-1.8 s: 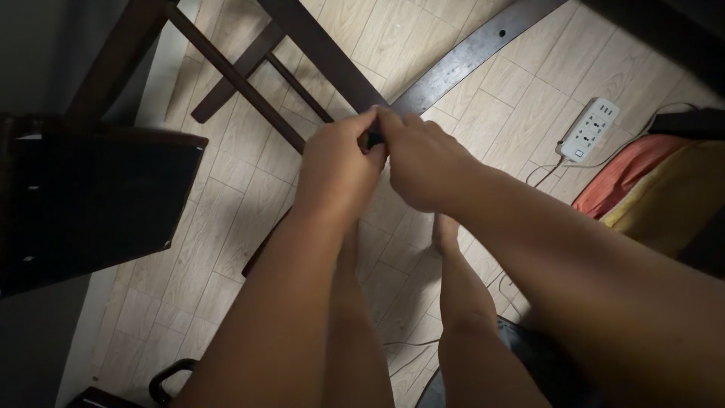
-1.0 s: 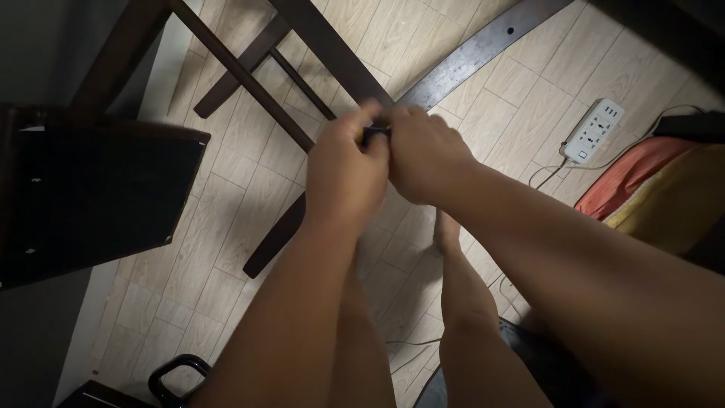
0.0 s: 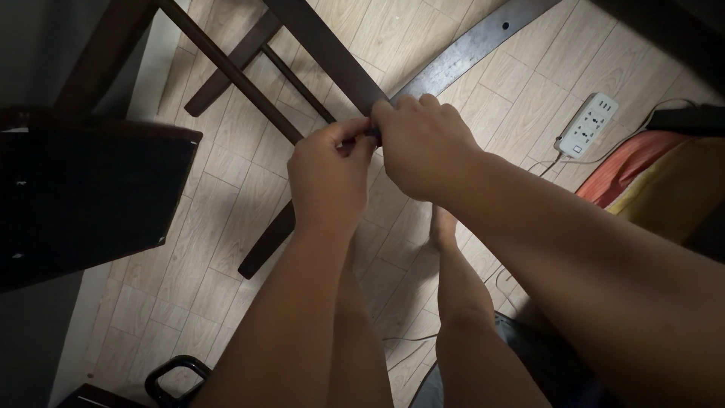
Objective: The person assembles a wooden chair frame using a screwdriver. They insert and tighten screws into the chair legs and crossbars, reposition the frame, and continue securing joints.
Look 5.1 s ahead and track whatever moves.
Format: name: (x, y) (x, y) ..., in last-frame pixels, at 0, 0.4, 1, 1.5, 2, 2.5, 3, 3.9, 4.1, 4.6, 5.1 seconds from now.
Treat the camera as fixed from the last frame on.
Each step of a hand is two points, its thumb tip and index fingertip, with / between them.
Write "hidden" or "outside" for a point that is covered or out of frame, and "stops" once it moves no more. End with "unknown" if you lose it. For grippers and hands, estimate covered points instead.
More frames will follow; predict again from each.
black and yellow T-handle screwdriver: (374, 135) (408, 118) (380, 135) (395, 119) (375, 113) (392, 111) (381, 125) (415, 112) (407, 112) (371, 120) (401, 109)
left hand: (371, 139)/(368, 123) (381, 138)/(378, 135) (373, 131)/(378, 123) (376, 144)/(366, 134) (347, 112)/(360, 112) (355, 121)/(354, 118) (365, 115)/(336, 90) (388, 133)/(379, 123) (396, 156)/(387, 152) (364, 123)/(366, 111) (358, 120)/(362, 115)
right hand: (399, 152)/(388, 129) (386, 127)/(399, 137) (401, 154)/(385, 132) (396, 107)/(435, 113) (372, 122)/(359, 102) (391, 106)/(447, 98) (383, 134)/(375, 105) (397, 132)/(424, 122) (389, 126)/(411, 115) (397, 134)/(387, 105) (380, 103)/(399, 121)

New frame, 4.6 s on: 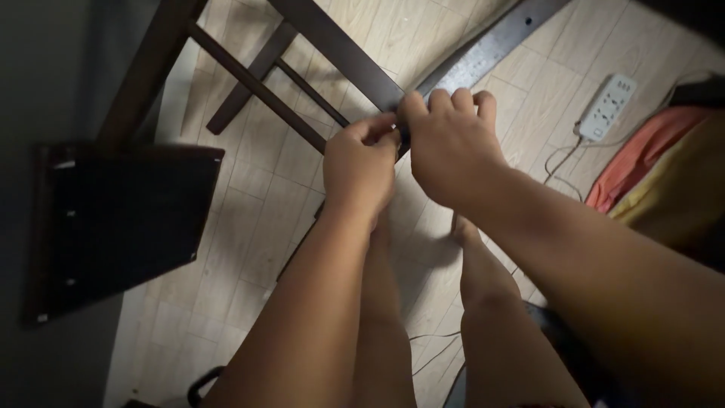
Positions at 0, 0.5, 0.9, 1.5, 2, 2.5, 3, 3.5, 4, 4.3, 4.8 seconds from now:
black and yellow T-handle screwdriver: (401, 131) (430, 119) (425, 131) (443, 137) (471, 144) (483, 137) (500, 137) (509, 138) (518, 132) (583, 110) outside
long brass bolt: hidden hidden (418, 107) (412, 120) (408, 122) (415, 138) (414, 131) (414, 124) (440, 95) (541, 16) outside
left hand: (396, 136)/(395, 123) (389, 133)/(391, 127) (397, 145)/(406, 138) (397, 130)/(404, 126) (406, 134)/(405, 112) (417, 141)/(413, 136) (401, 123)/(392, 141) (402, 128)/(395, 129) (422, 105)/(430, 135) (536, 42)/(527, 86) outside
right hand: (427, 144)/(416, 115) (410, 114)/(427, 130) (435, 155)/(423, 131) (456, 160)/(441, 145) (460, 163)/(458, 138) (466, 153)/(463, 134) (463, 144)/(472, 136) (471, 136)/(478, 140) (502, 127)/(498, 101) (597, 94)/(597, 56) outside

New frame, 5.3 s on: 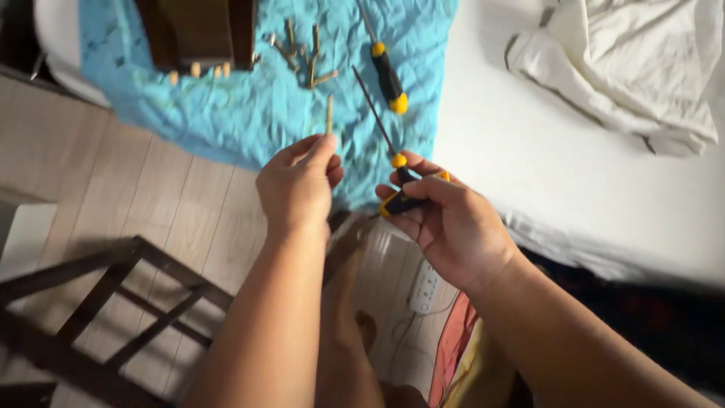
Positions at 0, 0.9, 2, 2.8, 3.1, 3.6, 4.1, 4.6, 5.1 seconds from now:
black and yellow T-handle screwdriver: (411, 195) (407, 129) outside outside outside (38, 383) (41, 342) (60, 321) (82, 303)
long brass bolt: (330, 117) (326, 79) hidden hidden hidden hidden hidden hidden hidden
dark wooden chair frame: (79, 368) (79, 368) (79, 368) (79, 368) (79, 368) (79, 368) (79, 368) (218, 288) (222, 298)
left hand: (330, 139)/(326, 142) (315, 131)/(305, 113) outside outside outside outside outside/(23, 281) (63, 264)/(46, 237) (70, 294)/(81, 258)
right hand: (415, 187)/(405, 162) (408, 122)/(398, 105) outside/(183, 388) outside outside/(23, 383) (14, 373)/(37, 353) (21, 349)/(41, 321) (35, 330)/(56, 304) (50, 306)/(68, 291)

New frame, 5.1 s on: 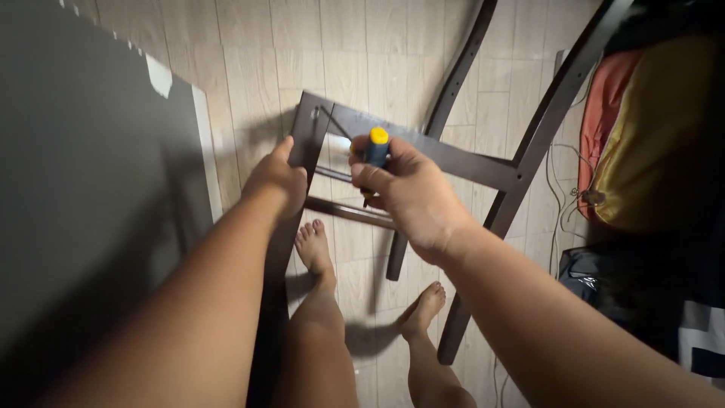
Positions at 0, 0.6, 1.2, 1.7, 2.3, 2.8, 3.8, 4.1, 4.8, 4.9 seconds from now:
black and yellow T-handle screwdriver: (374, 159) (340, 156) (334, 159) (326, 156) (321, 161) (329, 170) (294, 115) (301, 122) (321, 125) (306, 125)
dark wooden chair frame: (428, 147) (409, 147) (409, 147) (415, 147) (407, 149) (411, 146) (419, 127) stops
left hand: (300, 172)/(283, 138) (307, 183)/(291, 122) (302, 183)/(293, 120) (301, 195)/(298, 127) (306, 190)/(295, 126) (305, 192)/(297, 126) (263, 87)/(283, 97) (291, 94)/(299, 96) (285, 127)/(299, 134) (282, 125)/(295, 129)
right hand: (351, 167)/(348, 152) (323, 170)/(323, 160) (317, 176)/(326, 175) (308, 162)/(313, 162) (307, 175)/(320, 172) (313, 183)/(325, 176) (301, 142)/(306, 123) (315, 145)/(307, 103) (300, 125)/(341, 115) (292, 147)/(329, 98)

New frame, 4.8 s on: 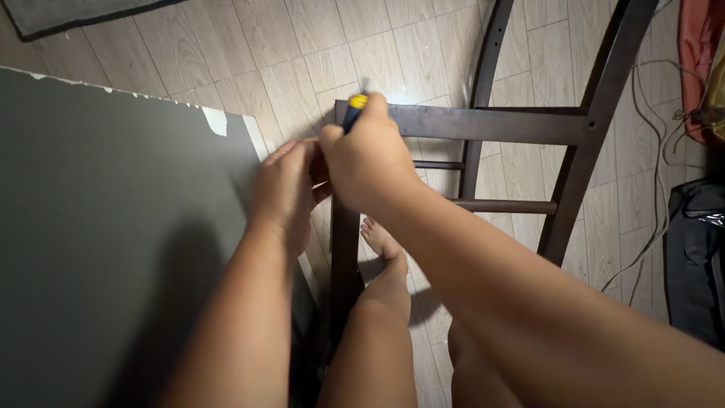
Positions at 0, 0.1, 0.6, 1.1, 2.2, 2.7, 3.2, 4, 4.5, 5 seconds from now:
black and yellow T-handle screwdriver: (350, 121) (335, 127) (334, 153) (350, 121) (337, 149) (361, 124) (372, 133) (372, 145) (353, 142) (379, 135)
left hand: (314, 135)/(330, 137) (312, 134)/(325, 133) (309, 95)/(349, 121) (329, 124)/(342, 114) (343, 116)/(353, 127) (343, 123)/(352, 129) (342, 117)/(350, 124) (351, 115)/(360, 118) (347, 125)/(356, 125) (360, 118)/(364, 129)
right hand: (329, 130)/(368, 104) (326, 155)/(351, 92) (351, 156)/(332, 102) (337, 143)/(353, 111) (341, 161)/(320, 137) (354, 155)/(360, 123) (352, 149)/(396, 91) (364, 160)/(372, 126) (353, 164)/(365, 132) (355, 152)/(375, 160)

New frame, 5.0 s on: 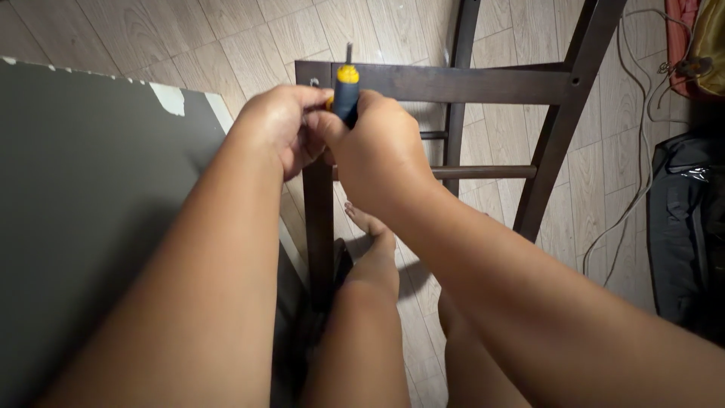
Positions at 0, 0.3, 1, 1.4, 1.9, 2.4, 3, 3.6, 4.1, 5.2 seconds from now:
black and yellow T-handle screwdriver: (344, 104) (358, 100) (348, 104) (330, 110) (347, 110) (323, 99) (337, 91) (337, 99) (329, 117) (345, 107)
left hand: (325, 88)/(330, 100) (336, 79)/(339, 92) (328, 86)/(335, 103) (308, 72)/(316, 89) (314, 101)/(321, 96) (295, 109)/(311, 106) (331, 67)/(327, 84) (324, 82)/(330, 97) (321, 87)/(324, 103) (333, 94)/(336, 108)
right hand: (316, 120)/(340, 130) (326, 109)/(345, 113) (319, 117)/(349, 115) (337, 131)/(343, 102) (351, 100)/(391, 92) (321, 120)/(336, 83) (327, 98)/(376, 28) (355, 121)/(306, 65) (352, 120)/(304, 88) (321, 124)/(345, 68)

